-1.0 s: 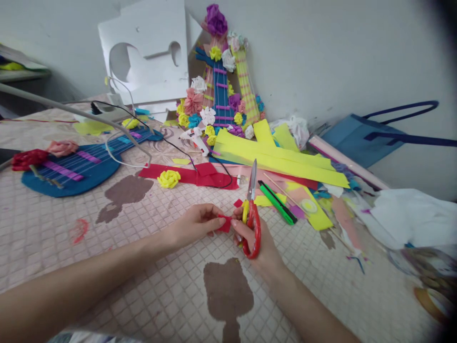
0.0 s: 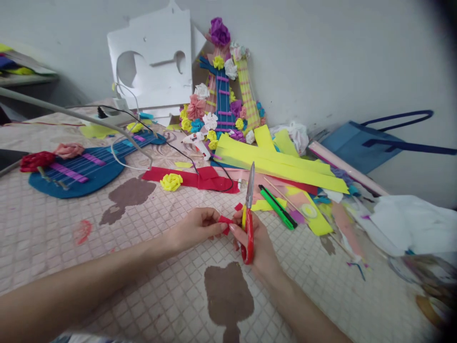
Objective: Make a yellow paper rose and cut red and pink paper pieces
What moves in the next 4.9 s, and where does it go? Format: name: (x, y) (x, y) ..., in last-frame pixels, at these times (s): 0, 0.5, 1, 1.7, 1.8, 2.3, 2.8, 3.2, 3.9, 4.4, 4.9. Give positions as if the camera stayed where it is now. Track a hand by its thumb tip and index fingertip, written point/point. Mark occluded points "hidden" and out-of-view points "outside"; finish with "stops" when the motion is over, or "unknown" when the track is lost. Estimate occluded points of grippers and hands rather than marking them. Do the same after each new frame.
red and yellow handled scissors: (248, 211) (235, 225) (230, 228) stops
small red paper piece: (225, 225) (206, 193) (204, 188) stops
left hand: (230, 224)/(222, 229) (212, 190)/(203, 196) (207, 186)/(199, 193) (208, 188)/(200, 193) (208, 188)/(201, 193) (208, 186)/(202, 192) stops
right hand: (231, 223)/(237, 219) (228, 232)/(227, 237) (217, 242)/(223, 243) (218, 243)/(225, 244) (219, 243)/(226, 245) (221, 244)/(228, 244) (220, 246)/(226, 244) (221, 245)/(225, 243) (217, 243)/(226, 246) stops

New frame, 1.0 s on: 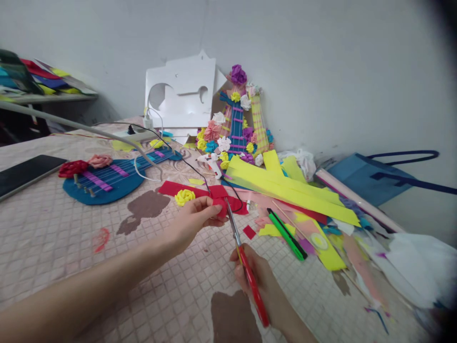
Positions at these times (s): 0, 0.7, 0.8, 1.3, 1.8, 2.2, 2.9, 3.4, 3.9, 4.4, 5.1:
red and yellow handled scissors: (241, 252) (241, 252) (241, 252) (241, 251) (241, 251) (240, 251) (241, 252) (242, 252) (242, 252) (245, 248) (261, 232)
small red paper piece: (221, 209) (221, 209) (221, 209) (221, 209) (220, 208) (220, 207) (220, 207) (220, 208) (221, 209) (223, 215) (237, 240)
left hand: (223, 207)/(215, 212) (224, 208)/(216, 213) (225, 208)/(216, 213) (224, 207)/(218, 212) (223, 206)/(219, 210) (222, 204)/(218, 209) (222, 205)/(216, 209) (224, 207)/(215, 208) (224, 206)/(216, 209) (228, 212)/(220, 217) (242, 241)/(234, 245)
right hand: (229, 264)/(234, 266) (229, 266)/(235, 268) (230, 266)/(236, 269) (231, 268)/(238, 269) (230, 270)/(236, 268) (231, 268)/(236, 267) (230, 266)/(237, 271) (231, 266)/(238, 271) (232, 265)/(240, 271) (236, 259)/(237, 266) (236, 249)/(240, 245)

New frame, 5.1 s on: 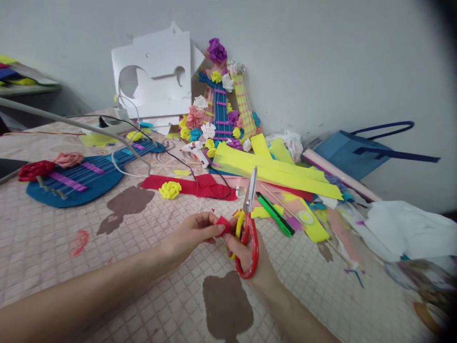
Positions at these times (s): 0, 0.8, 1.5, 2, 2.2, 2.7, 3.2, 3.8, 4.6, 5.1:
red and yellow handled scissors: (247, 215) (225, 234) (223, 233) (223, 234) (223, 234) (223, 234) (222, 234) (247, 216) (244, 216) (248, 216)
small red paper piece: (224, 226) (203, 195) (202, 195) (202, 194) (202, 195) (203, 195) (202, 195) (215, 215) (227, 232) (221, 234)
left hand: (227, 227)/(221, 231) (204, 193)/(198, 198) (203, 192)/(197, 196) (202, 192)/(196, 196) (203, 192)/(195, 197) (203, 192)/(196, 196) (203, 192)/(196, 196) (220, 214)/(211, 218) (227, 235)/(230, 229) (228, 232)/(223, 225)
right hand: (224, 234)/(228, 230) (216, 244)/(220, 252) (213, 242)/(221, 251) (212, 244)/(221, 252) (211, 244)/(222, 252) (213, 242)/(219, 252) (210, 244)/(220, 252) (225, 230)/(231, 230) (228, 233)/(230, 233) (227, 232)/(232, 228)

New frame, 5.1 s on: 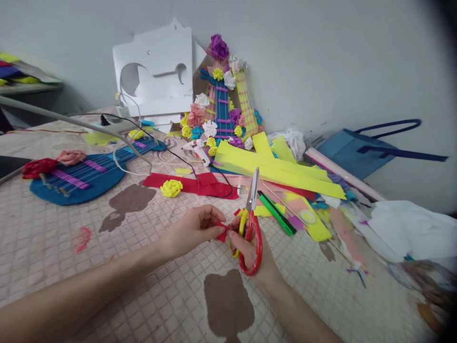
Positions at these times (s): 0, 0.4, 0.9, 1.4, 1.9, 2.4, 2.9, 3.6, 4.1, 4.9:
red and yellow handled scissors: (250, 214) (254, 214) (236, 230) (232, 233) stops
small red paper piece: (223, 232) (224, 229) (208, 196) (205, 194) stops
left hand: (229, 231)/(225, 223) (228, 226)/(221, 230) (208, 193)/(201, 196) (207, 192)/(198, 196) stops
right hand: (229, 231)/(233, 226) (231, 228)/(237, 224) (226, 239)/(227, 245) (222, 245)/(228, 249) (220, 246)/(230, 250) (220, 245)/(231, 250) (219, 246)/(231, 250) (220, 247)/(227, 249) (222, 248)/(228, 250) (221, 248)/(228, 253)

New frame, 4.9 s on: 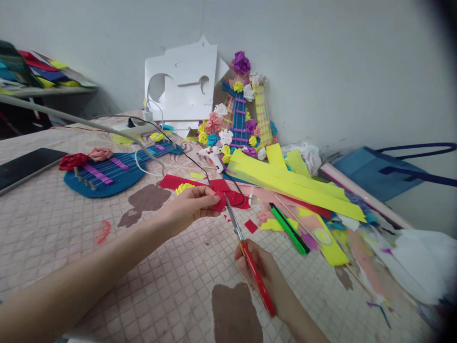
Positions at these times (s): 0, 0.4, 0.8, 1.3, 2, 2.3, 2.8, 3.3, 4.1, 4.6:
red and yellow handled scissors: (243, 245) (244, 245) (244, 246) (262, 230) (264, 229) (246, 241) (242, 244) (243, 243) (243, 243) (255, 234)
small red paper piece: (219, 201) (219, 202) (219, 202) (232, 223) (237, 229) (224, 202) (222, 202) (223, 201) (223, 201) (215, 202)
left hand: (222, 198)/(215, 200) (222, 198)/(215, 200) (222, 198)/(215, 200) (235, 219)/(228, 223) (241, 231)/(231, 233) (225, 203)/(218, 205) (225, 203)/(215, 204) (225, 203)/(215, 204) (225, 203)/(216, 205) (221, 203)/(213, 204)

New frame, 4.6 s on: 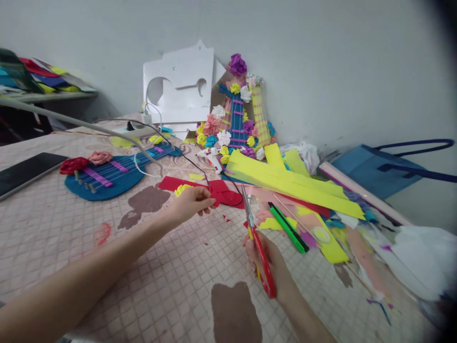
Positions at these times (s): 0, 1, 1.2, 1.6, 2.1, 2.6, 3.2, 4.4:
red and yellow handled scissors: (253, 232) (281, 218) (282, 217) (278, 218) (267, 222) (270, 224) (264, 224) (263, 226)
small red paper square: hidden (253, 226) (253, 225) (247, 227) (242, 238) (242, 245) stops
left hand: (219, 203)/(212, 204) (248, 228)/(248, 231) (249, 225)/(249, 230) (245, 230)/(241, 234) (244, 236)/(240, 235) (240, 237)/(247, 240) (241, 245)/(240, 235) (247, 251)/(239, 236)
right hand: (244, 240)/(247, 249) (272, 222)/(271, 236) (274, 222)/(272, 234) (259, 228)/(259, 230) (247, 236)/(251, 234) (249, 239)/(254, 238) (245, 239)/(250, 237) (243, 242)/(246, 239)

